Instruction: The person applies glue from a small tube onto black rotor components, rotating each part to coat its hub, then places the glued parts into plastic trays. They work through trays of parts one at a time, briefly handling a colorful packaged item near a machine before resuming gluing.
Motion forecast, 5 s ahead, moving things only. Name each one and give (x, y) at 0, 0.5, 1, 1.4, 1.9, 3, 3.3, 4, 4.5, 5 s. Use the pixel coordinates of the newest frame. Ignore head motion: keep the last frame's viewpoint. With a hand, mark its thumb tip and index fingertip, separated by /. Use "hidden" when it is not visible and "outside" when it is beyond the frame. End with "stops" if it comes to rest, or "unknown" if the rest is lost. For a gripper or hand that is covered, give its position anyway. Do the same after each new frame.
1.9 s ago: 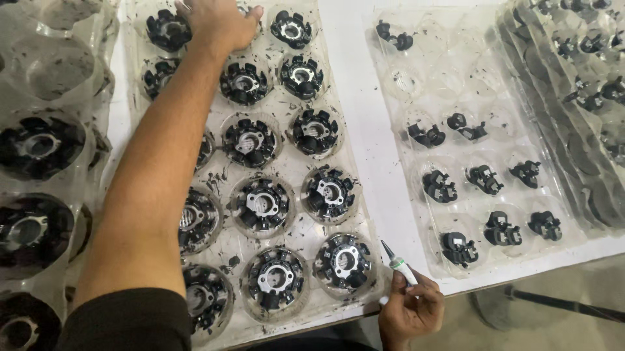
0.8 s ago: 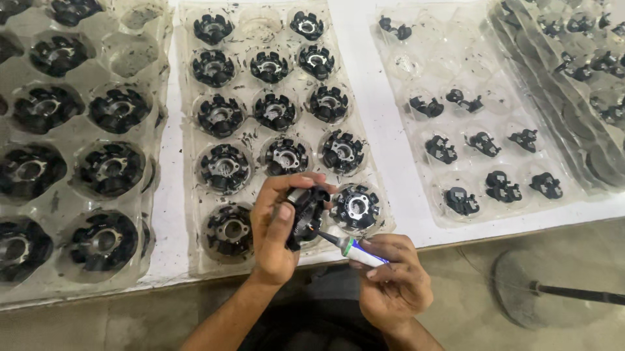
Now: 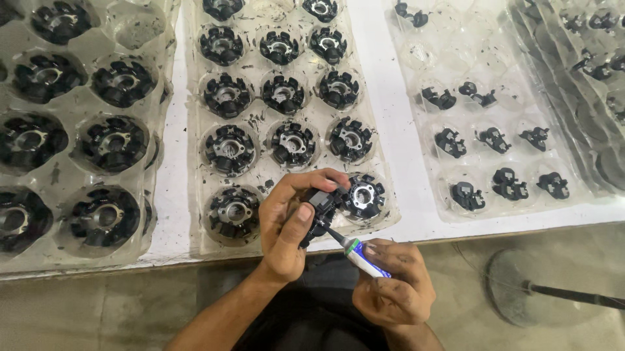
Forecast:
small white glue tube: (361, 256) (356, 254) (363, 245) (355, 246) (355, 236) (395, 237) (395, 247) (406, 229) (379, 256) (373, 271)
black rotor with metal hub: (318, 212) (312, 208) (298, 210) (301, 211) (301, 207) (278, 38) (274, 4) stops
black rotor with metal hub: (320, 7) (320, 7) (320, 7) (320, 7) (320, 7) (320, 7) outside (351, 105) (340, 208) (327, 229)
left hand: (308, 208)/(327, 187) (291, 202)/(313, 180) (260, 201)/(286, 178) (265, 198)/(293, 180) (269, 191)/(297, 178) outside (341, 11)/outside (311, 130)/(311, 87) (333, 213)/(340, 185) (336, 231)/(346, 202)
right hand: (370, 257)/(380, 280) (364, 251)/(377, 277) (364, 247)/(383, 266) (355, 249)/(374, 272) (357, 240)/(375, 260) (387, 246)/(399, 259) (396, 253)/(405, 269) (388, 238)/(417, 248) (377, 260)/(390, 270) (374, 266)/(389, 289)

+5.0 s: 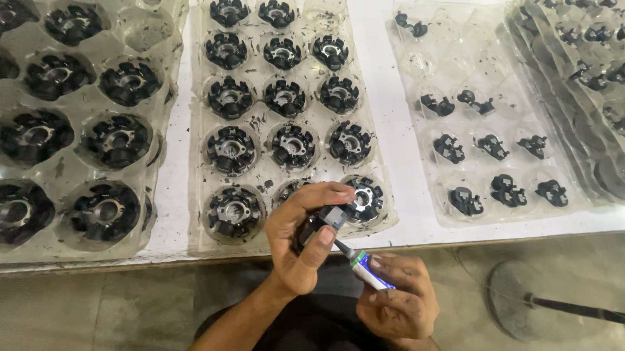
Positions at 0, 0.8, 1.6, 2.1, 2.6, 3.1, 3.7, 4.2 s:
small white glue tube: (367, 270) (371, 266) (375, 260) (436, 240) (474, 189) (533, 172) (500, 109) (500, 109)
black rotor with metal hub: (320, 224) (318, 213) (315, 216) (312, 180) (322, 21) (318, 26) stops
left hand: (330, 229)/(341, 201) (298, 206)/(318, 184) (285, 200)/(313, 190) (291, 152)/(317, 151) outside (340, 38)/(341, 22) (183, 251)/(146, 255) (66, 281)/(39, 290)
right hand: (370, 268)/(384, 291) (375, 259)/(388, 286) (375, 260)/(390, 278) (430, 235)/(458, 254) (472, 188)/(496, 191) (533, 164)/(548, 167) (398, 50)/(401, 38) (204, 16)/(200, 7)

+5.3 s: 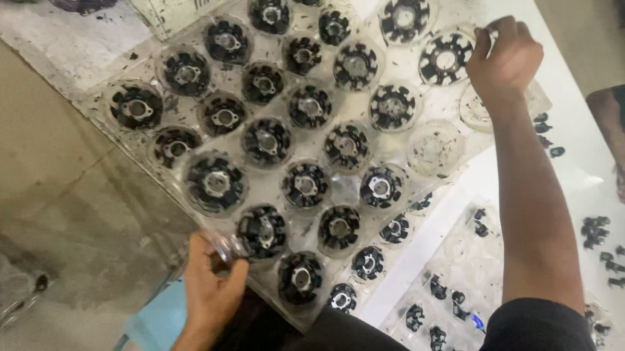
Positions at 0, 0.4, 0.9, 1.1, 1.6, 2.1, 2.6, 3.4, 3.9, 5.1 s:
small white glue tube: (477, 321) (477, 321) (477, 321) (477, 321) (477, 321) (477, 321) (477, 321) (477, 321) (469, 316) (139, 55)
clear tray partly filled with rotors: (350, 148) (368, 188) (357, 197) (361, 203) (390, 200) (292, 105) (268, 87) (260, 68) stops
colorful patterned cloth: (83, 4) (83, 4) (83, 4) (83, 4) (83, 4) (83, 4) (83, 4) hidden hidden outside
left hand: (242, 257)/(224, 238) (296, 295)/(275, 277) (280, 292)/(260, 282) (276, 289)/(263, 267) (294, 262)/(290, 238) (183, 204)/(169, 174) (140, 176)/(132, 172) (163, 165)/(162, 157) unknown
right hand: (488, 37)/(491, 36) (466, 110)/(473, 114) (434, 123)/(438, 125) (454, 140)/(458, 142) (522, 147)/(526, 155) (407, 0)/(413, 6) (389, 38)/(395, 39) outside (466, 316)/(477, 307) (138, 64)/(152, 55)

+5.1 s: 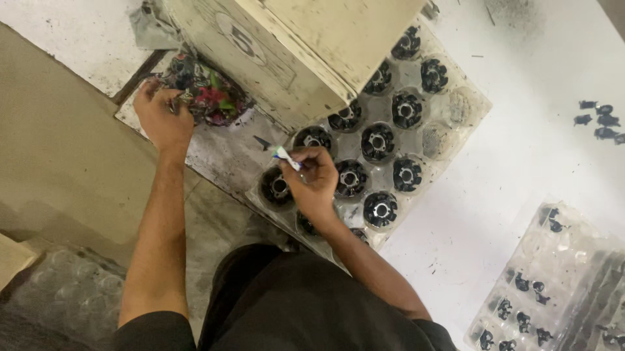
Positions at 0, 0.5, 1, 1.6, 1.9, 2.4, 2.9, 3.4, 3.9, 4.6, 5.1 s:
small white glue tube: (287, 159) (231, 126) (226, 132) (242, 145) (243, 150) (254, 158) (251, 160) (252, 160) (243, 164) (241, 167) (263, 165)
colorful patterned cloth: (205, 93) (222, 107) (187, 90) (209, 96) (220, 104) (224, 118) (231, 123) (227, 120) (213, 113) (215, 115) (227, 121)
left hand: (181, 100)/(174, 88) (199, 126)/(197, 114) (195, 121)/(192, 113) (201, 129)/(206, 117) (207, 127)/(209, 117) (220, 141)/(218, 130) (224, 140)/(222, 133) (224, 140)/(223, 133) (212, 139)/(210, 128) (208, 137)/(204, 131) (228, 147)/(221, 140)
right hand: (286, 165)/(298, 157) (239, 139)/(239, 133) (243, 136)/(247, 127) (254, 145)/(249, 135) (253, 166)/(253, 156) (255, 164)/(250, 163) (257, 158)/(262, 168) (249, 167)/(246, 167) (255, 174)/(248, 172) (255, 174)/(247, 177) (265, 165)/(260, 167)

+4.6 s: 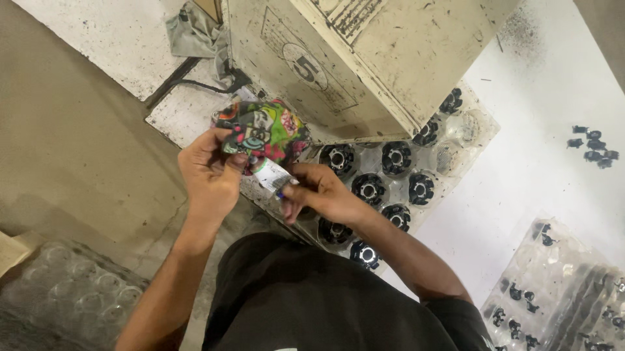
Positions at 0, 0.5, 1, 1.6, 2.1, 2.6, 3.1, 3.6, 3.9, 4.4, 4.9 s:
small white glue tube: (274, 178) (292, 176) (286, 186) (294, 186) (305, 190) (296, 171) (291, 162) (326, 170) (386, 205) (471, 287) outside
colorful patterned cloth: (264, 132) (273, 136) (278, 145) (279, 134) (290, 138) (281, 147) (274, 156) (241, 105) (247, 102) hidden hidden
left hand: (249, 150)/(248, 144) (266, 160)/(262, 153) (254, 156)/(257, 147) (262, 161)/(257, 153) (275, 174)/(282, 173) (269, 160)/(265, 157) (257, 158)/(255, 158) (203, 98)/(215, 125) (280, 141)/(278, 113) (410, 237)/(413, 218) (471, 287)/(478, 281)
right hand: (287, 186)/(279, 187) (295, 176)/(288, 177) (292, 211)/(313, 188) (320, 198)/(312, 178) (315, 179)/(304, 168) (309, 168)/(311, 164) (295, 164)/(301, 155) (339, 173)/(331, 170) (399, 209)/(390, 199) (484, 294)/(471, 281) outside

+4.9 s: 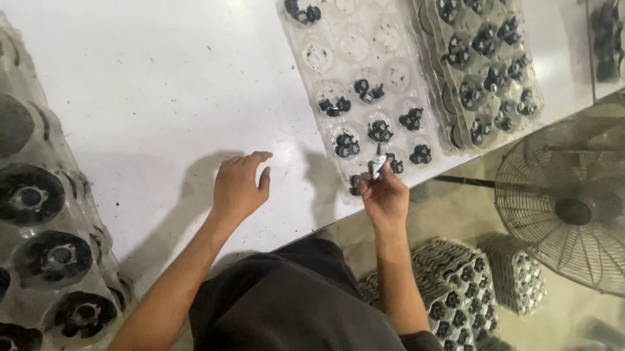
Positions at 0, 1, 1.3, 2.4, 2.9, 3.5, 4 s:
small white glue tube: (378, 165) (457, 109) (445, 113) (472, 116) (472, 117) (462, 112) (459, 109)
small black coil part: (343, 104) (348, 92) (393, 115) (434, 120) (432, 119) (421, 117) (435, 122)
left hand: (265, 171)/(266, 157) (347, 101)/(346, 85) (392, 125)/(378, 122) (426, 129)/(421, 110) (426, 129)/(419, 109) (420, 127)/(403, 107) (434, 133)/(416, 113)
right hand: (388, 166)/(381, 165) (465, 112)/(458, 104) (445, 122)/(448, 105) (466, 121)/(485, 108) (468, 118)/(486, 112) (459, 114)/(475, 105) (456, 113)/(469, 101)

